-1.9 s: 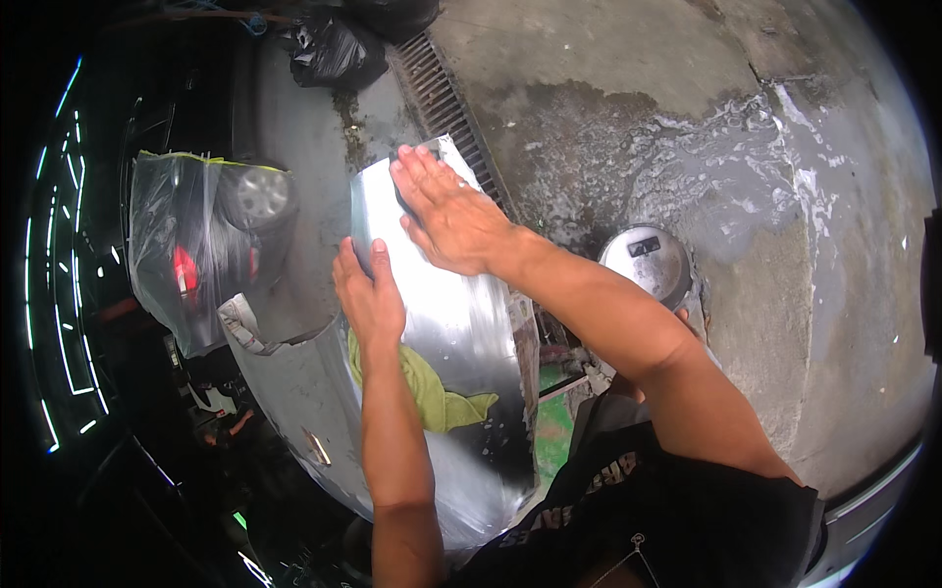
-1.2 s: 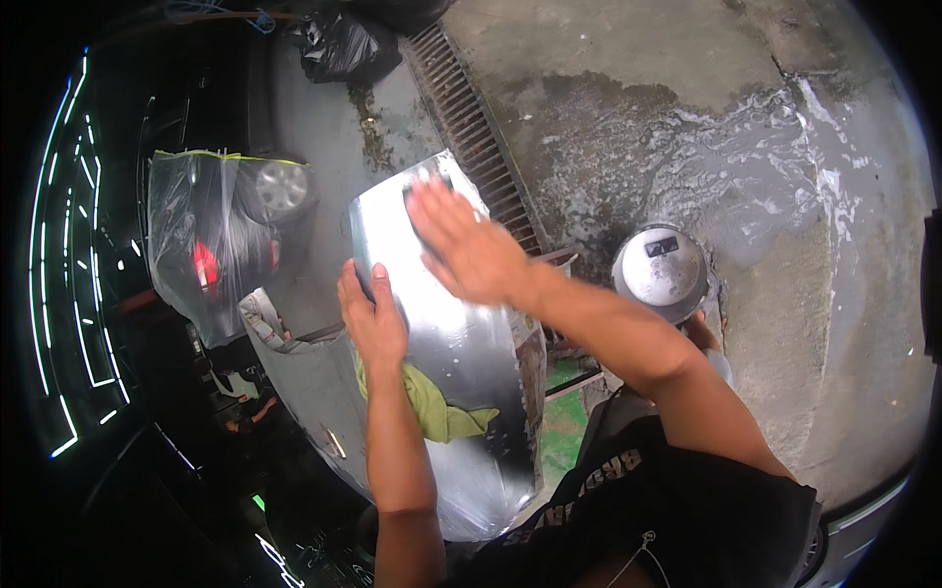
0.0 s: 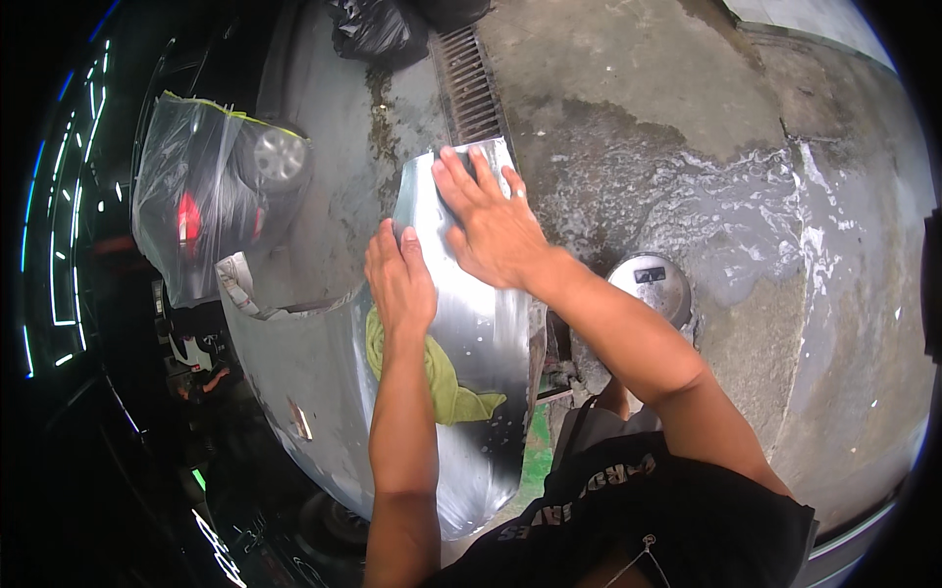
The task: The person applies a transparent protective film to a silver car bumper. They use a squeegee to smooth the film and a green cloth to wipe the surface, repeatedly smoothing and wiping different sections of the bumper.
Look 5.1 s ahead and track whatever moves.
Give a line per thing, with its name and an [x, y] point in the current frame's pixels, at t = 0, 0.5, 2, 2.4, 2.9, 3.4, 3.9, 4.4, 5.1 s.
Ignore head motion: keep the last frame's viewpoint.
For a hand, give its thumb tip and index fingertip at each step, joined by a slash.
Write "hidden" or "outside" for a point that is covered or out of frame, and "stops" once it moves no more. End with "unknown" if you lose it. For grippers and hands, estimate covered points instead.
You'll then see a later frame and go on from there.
flat black squeegee pad: [462, 163] [451, 164] [439, 167] [478, 163] [469, 175] [460, 188] [455, 266] [450, 176] [435, 165]
left hand: [407, 230]/[386, 220] [406, 227]/[387, 219] [402, 237]/[382, 228] [398, 241]/[378, 231] [397, 243]/[379, 234] [399, 236]/[384, 227] [382, 242]/[389, 224] [386, 236]/[397, 215] [400, 229]/[397, 216]
right hand: [454, 230]/[449, 169] [445, 228]/[440, 165] [471, 220]/[445, 165] [495, 207]/[474, 153] [559, 186]/[552, 128] [450, 264]/[444, 206] [447, 307]/[433, 252] [436, 243]/[428, 184] [440, 226]/[433, 164]

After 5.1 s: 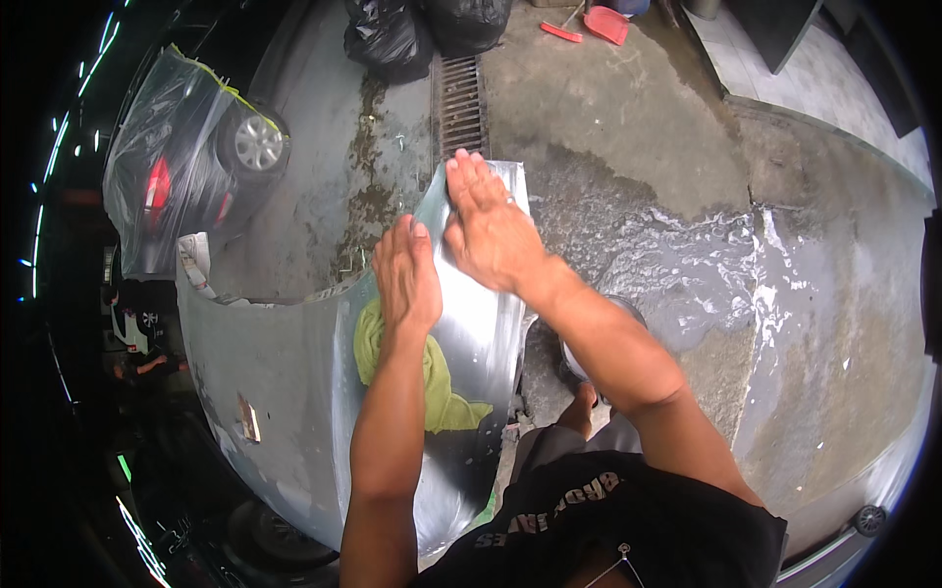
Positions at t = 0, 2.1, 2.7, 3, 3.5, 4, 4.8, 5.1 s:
green cloth: [436, 385] [436, 385] [436, 385] [436, 385] [436, 385] [436, 385] [609, 330] [587, 335]
flat black squeegee pad: [462, 173] [485, 158] [477, 145] [512, 113] [491, 189] [560, 151] [611, 352] [601, 337]
left hand: [415, 227]/[405, 216] [432, 235]/[413, 222] [437, 229]/[420, 210] [436, 228]/[417, 210] [438, 230]/[420, 211] [430, 240]/[402, 212] [596, 351]/[605, 320] [586, 353]/[584, 326]
right hand: [455, 233]/[460, 172] [489, 210]/[462, 157] [467, 207]/[458, 152] [521, 144]/[514, 93] [507, 219]/[484, 159] [572, 174]/[570, 114] [617, 354]/[614, 345] [609, 335]/[611, 336]

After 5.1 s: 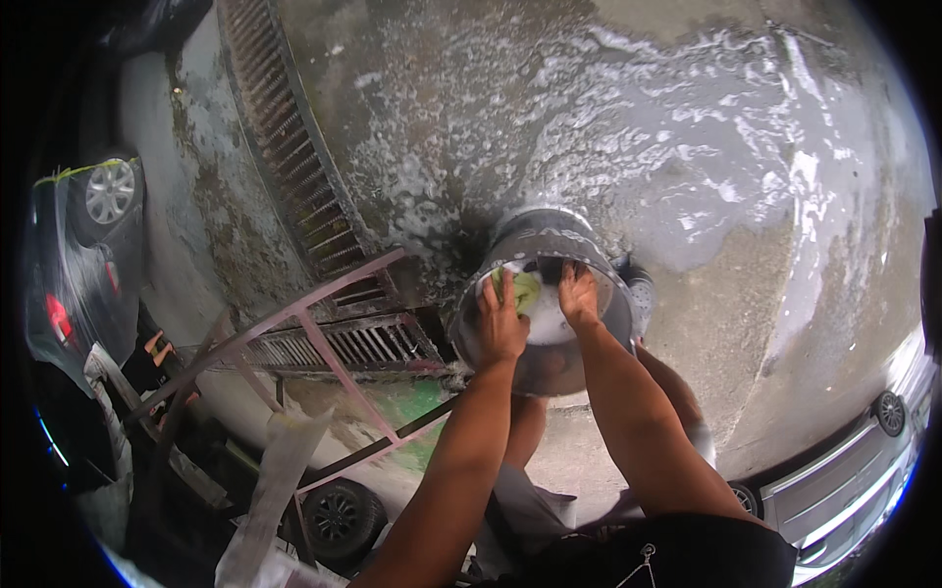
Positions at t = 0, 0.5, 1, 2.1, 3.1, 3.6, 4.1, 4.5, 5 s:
green cloth: [520, 290] [543, 324] hidden outside outside outside hidden hidden hidden
flat black squeegee pad: [552, 270] [597, 276] [632, 267] [745, 303] [744, 312] [786, 297] hidden hidden outside
left hand: [526, 317]/[511, 273] [544, 343]/[521, 313] unknown
right hand: [563, 266]/[569, 261] [597, 284]/[603, 279] [640, 273]/[644, 264] [754, 305]/[749, 303] [753, 318]/[749, 315] [814, 306]/[794, 276] unknown

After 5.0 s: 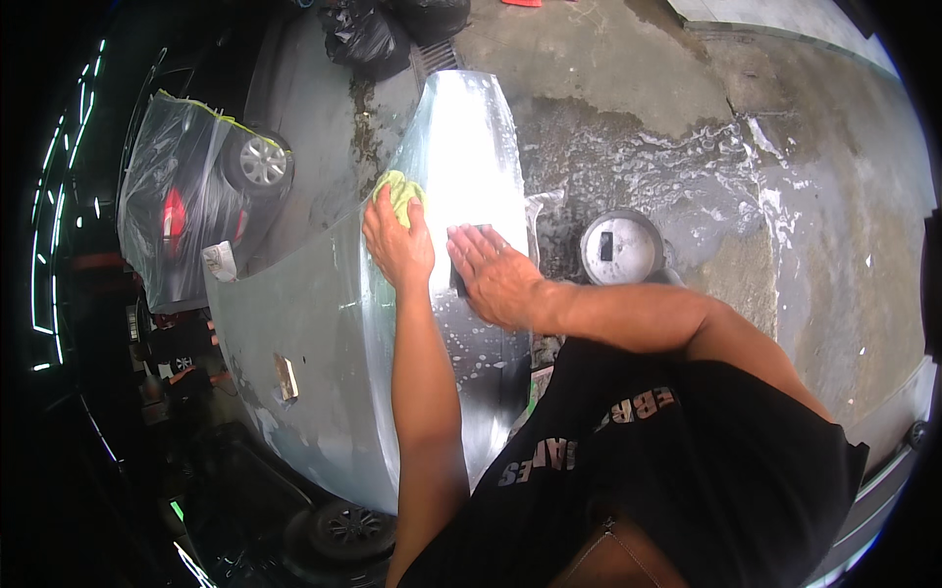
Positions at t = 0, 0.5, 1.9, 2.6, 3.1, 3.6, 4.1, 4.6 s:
green cloth: [399, 196] [404, 191] [443, 218] stops
flat black squeegee pad: [462, 253] [455, 179] [478, 175] [473, 188] [473, 189] [468, 166] [469, 148] [469, 140]
left hand: [414, 200]/[387, 185] [417, 202]/[388, 186] [419, 105]/[398, 117] stops
right hand: [467, 266]/[454, 221] [454, 223]/[445, 169] [493, 213]/[487, 171] [488, 217]/[485, 173] [490, 217]/[488, 169] [483, 206]/[485, 162] [486, 194]/[486, 150] [482, 178]/[487, 135]

